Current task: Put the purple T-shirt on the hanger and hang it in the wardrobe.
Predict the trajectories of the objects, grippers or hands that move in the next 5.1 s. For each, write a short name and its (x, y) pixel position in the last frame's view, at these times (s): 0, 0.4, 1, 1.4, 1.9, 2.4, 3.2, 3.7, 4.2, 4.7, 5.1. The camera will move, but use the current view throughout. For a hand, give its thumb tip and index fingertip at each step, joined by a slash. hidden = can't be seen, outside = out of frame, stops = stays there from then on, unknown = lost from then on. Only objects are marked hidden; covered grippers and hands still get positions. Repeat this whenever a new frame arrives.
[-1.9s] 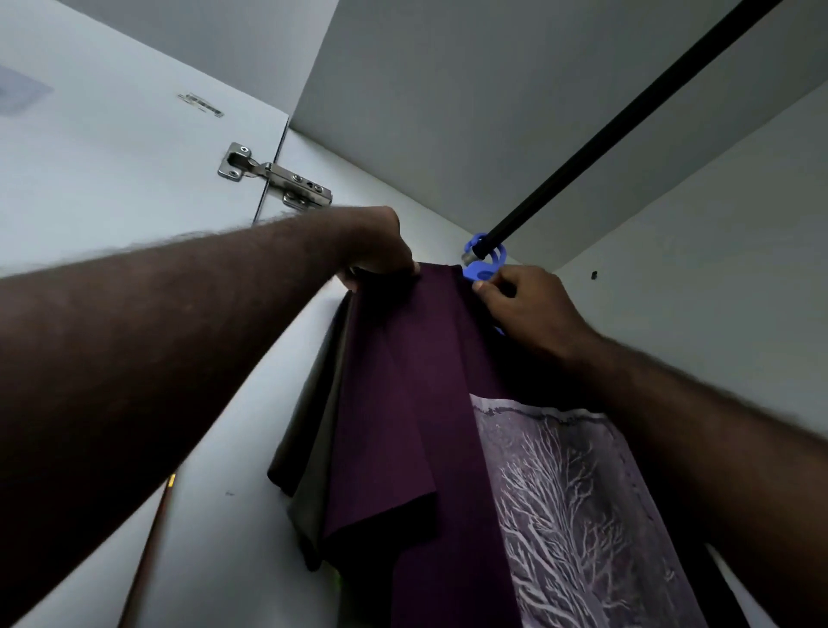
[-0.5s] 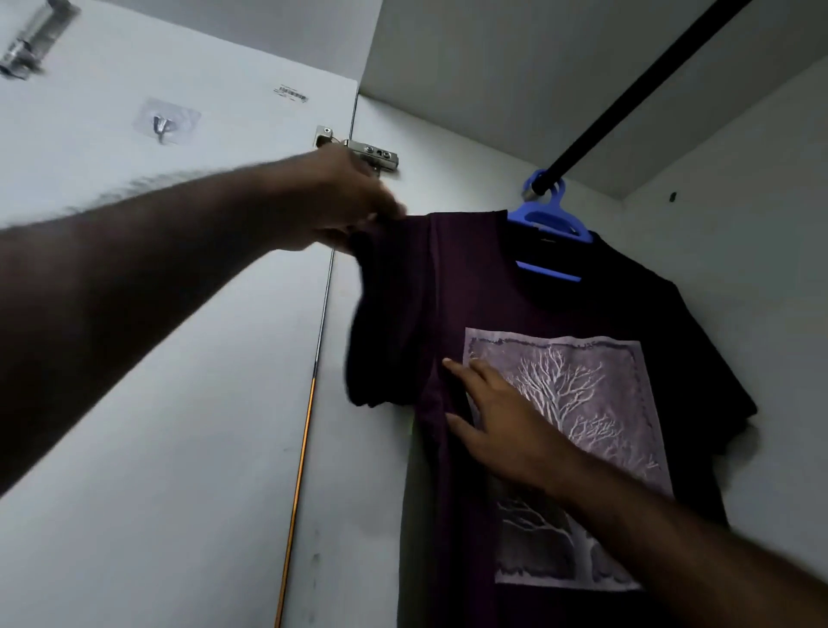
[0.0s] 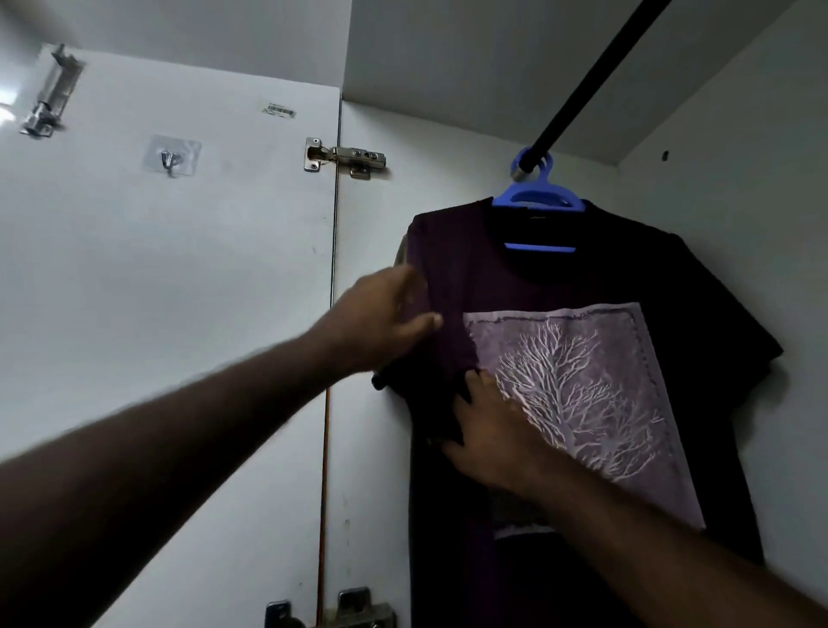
purple T-shirt with tree print: (576, 414) (587, 436) (570, 442) (552, 417) (539, 364) (544, 371) (522, 378) (540, 446) (539, 475) stops
left hand: (439, 326)/(422, 301) (421, 389)/(438, 382) (520, 350)/(507, 332) (633, 335)/(619, 324) (700, 370)/(696, 331) (696, 380)/(716, 335) (668, 344)/(666, 340) (733, 511)/(734, 473) (745, 580)/(760, 555) outside outside
right hand: (435, 437)/(447, 392) (435, 441)/(437, 392) (540, 400)/(543, 385) (721, 374)/(740, 360) (749, 324)/(762, 323) (763, 254)/(782, 258) (647, 411)/(642, 406) outside outside outside outside

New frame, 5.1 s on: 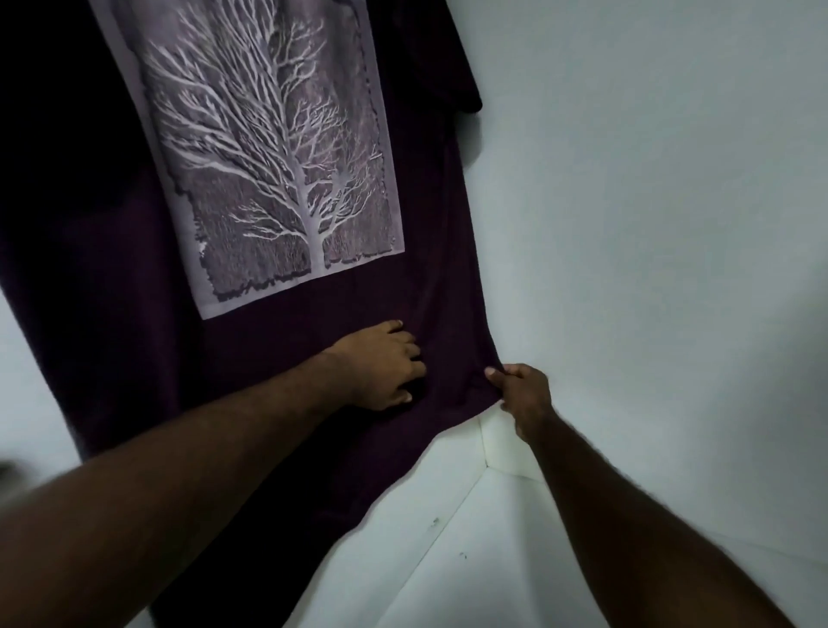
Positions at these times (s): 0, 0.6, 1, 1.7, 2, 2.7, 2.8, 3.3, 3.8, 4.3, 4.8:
purple T-shirt with tree print: (278, 240) (285, 246) (246, 250) (278, 269) (277, 265) (305, 241) (297, 246) (298, 243) (279, 254) (303, 321) (303, 321)
left hand: (415, 394)/(427, 367) (404, 401)/(408, 390) (46, 385)/outside (151, 489)/(129, 492) (165, 612)/(162, 589) (436, 458)/(446, 418) (429, 452)/(437, 416) (370, 522)/(383, 490) (330, 545)/(341, 490) outside/(280, 613) outside
right hand: (489, 367)/(492, 375) (469, 381)/(467, 373) (171, 451)/(182, 428) (189, 582)/(207, 588) (230, 622)/(209, 618) (474, 378)/(487, 358) (472, 388)/(477, 381) (466, 388)/(472, 394) (359, 399)/(384, 359) (391, 590)/(414, 531) outside

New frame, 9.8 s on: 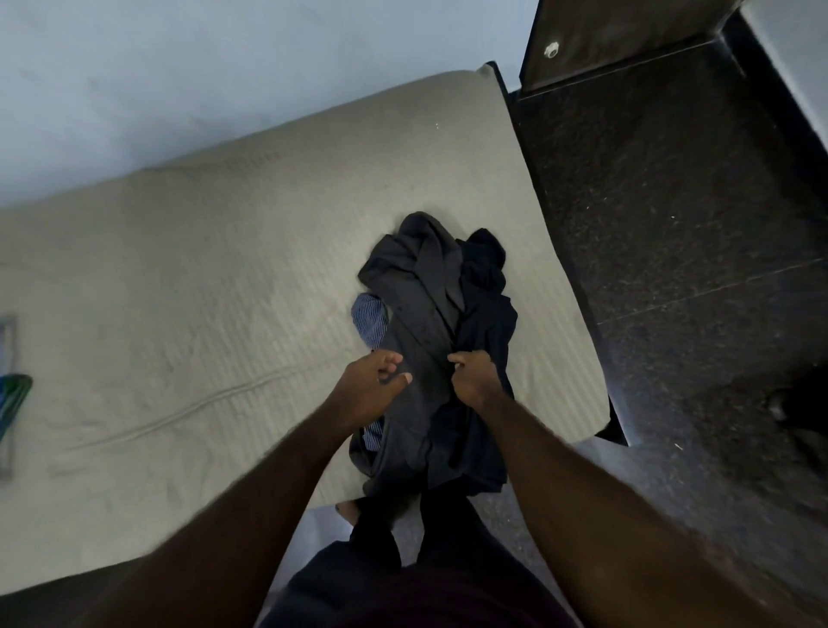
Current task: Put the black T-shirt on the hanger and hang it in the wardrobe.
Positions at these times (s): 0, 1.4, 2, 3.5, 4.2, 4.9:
black NASA T-shirt: (483, 343) (396, 391) (67, 529) outside outside outside
left hand: (408, 374)/(400, 359) (303, 483)/(308, 489) outside outside outside outside
right hand: (462, 370)/(454, 362) (309, 372)/(296, 377) outside outside outside outside

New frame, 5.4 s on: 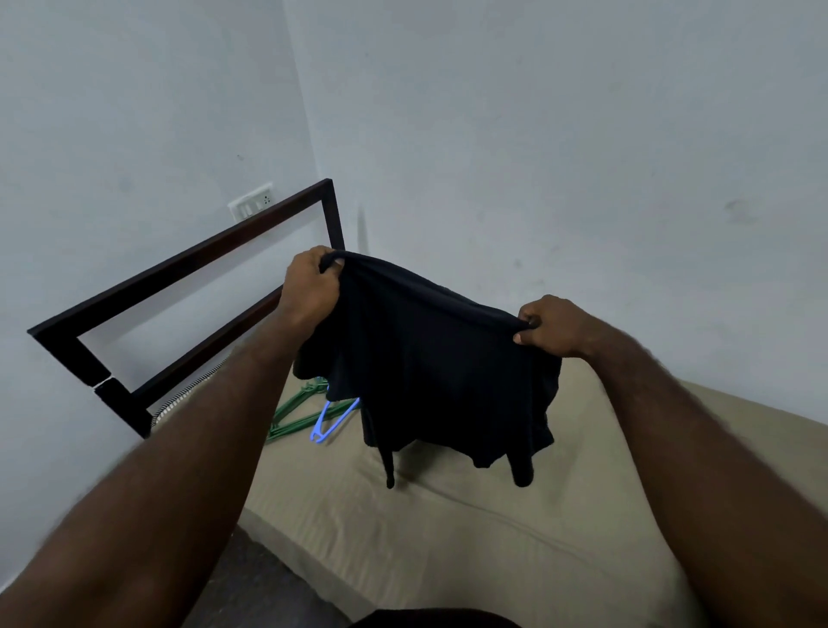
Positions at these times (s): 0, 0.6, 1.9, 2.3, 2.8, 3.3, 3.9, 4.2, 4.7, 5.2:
black NASA T-shirt: (433, 369) (441, 397) (438, 367) (409, 355) (415, 392) (437, 363) (427, 395) (418, 396) outside (474, 611)
left hand: (338, 258)/(346, 260) (453, 338)/(464, 332) (366, 288)/(358, 291) (406, 253)/(386, 246) (333, 330)/(329, 330) (331, 265)/(346, 255) (354, 308)/(319, 309) (331, 284)/(300, 291) outside (312, 495)/(305, 485)
right hand: (516, 339)/(528, 338) (472, 320)/(458, 313) (522, 308)/(524, 297) (506, 319)/(498, 278) (546, 300)/(515, 291) (581, 261)/(556, 258) (570, 295)/(570, 304) (603, 299)/(609, 297) outside (680, 527)/(681, 540)

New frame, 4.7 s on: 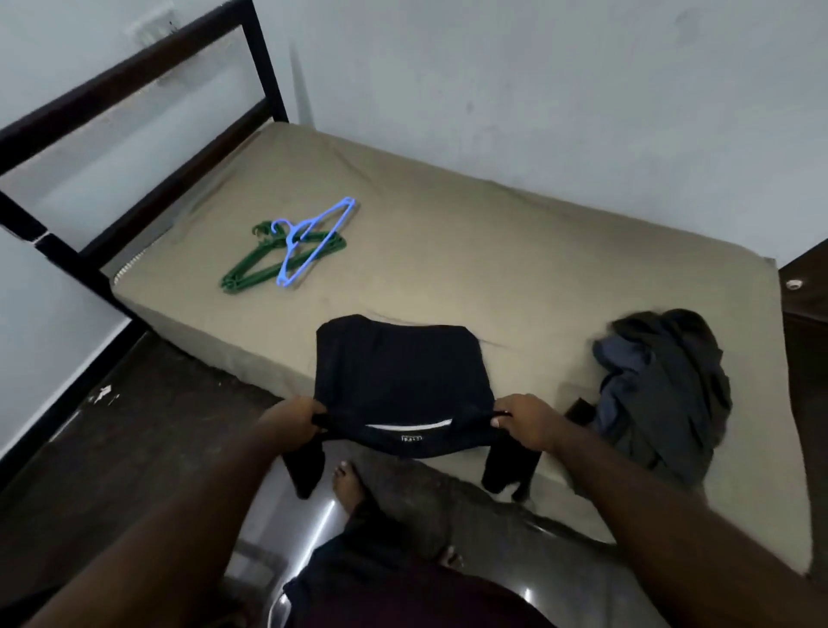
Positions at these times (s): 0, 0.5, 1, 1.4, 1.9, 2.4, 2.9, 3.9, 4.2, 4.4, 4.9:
black NASA T-shirt: (404, 382) (426, 330) (473, 196) (479, 236) (414, 219) (408, 258) (414, 269) (420, 288) (419, 293) (420, 294) (417, 279)
left hand: (318, 430)/(321, 430) (285, 257)/(277, 253) (265, 89)/(287, 27) (263, 93)/(271, 70) (318, 106)/(325, 100) (371, 280)/(360, 264) (350, 327)/(341, 325) (360, 335)/(352, 330) (380, 349)/(365, 336) (382, 350)/(364, 334) (420, 326)/(413, 297)
right hand: (499, 425)/(503, 429) (578, 257)/(578, 267) (650, 123)/(718, 37) (626, 157)/(731, 80) (508, 134)/(554, 93) (433, 275)/(450, 263) (474, 350)/(482, 338) (477, 348)/(482, 345) (433, 351)/(455, 348) (434, 352)/(458, 346) (429, 303)/(437, 287)

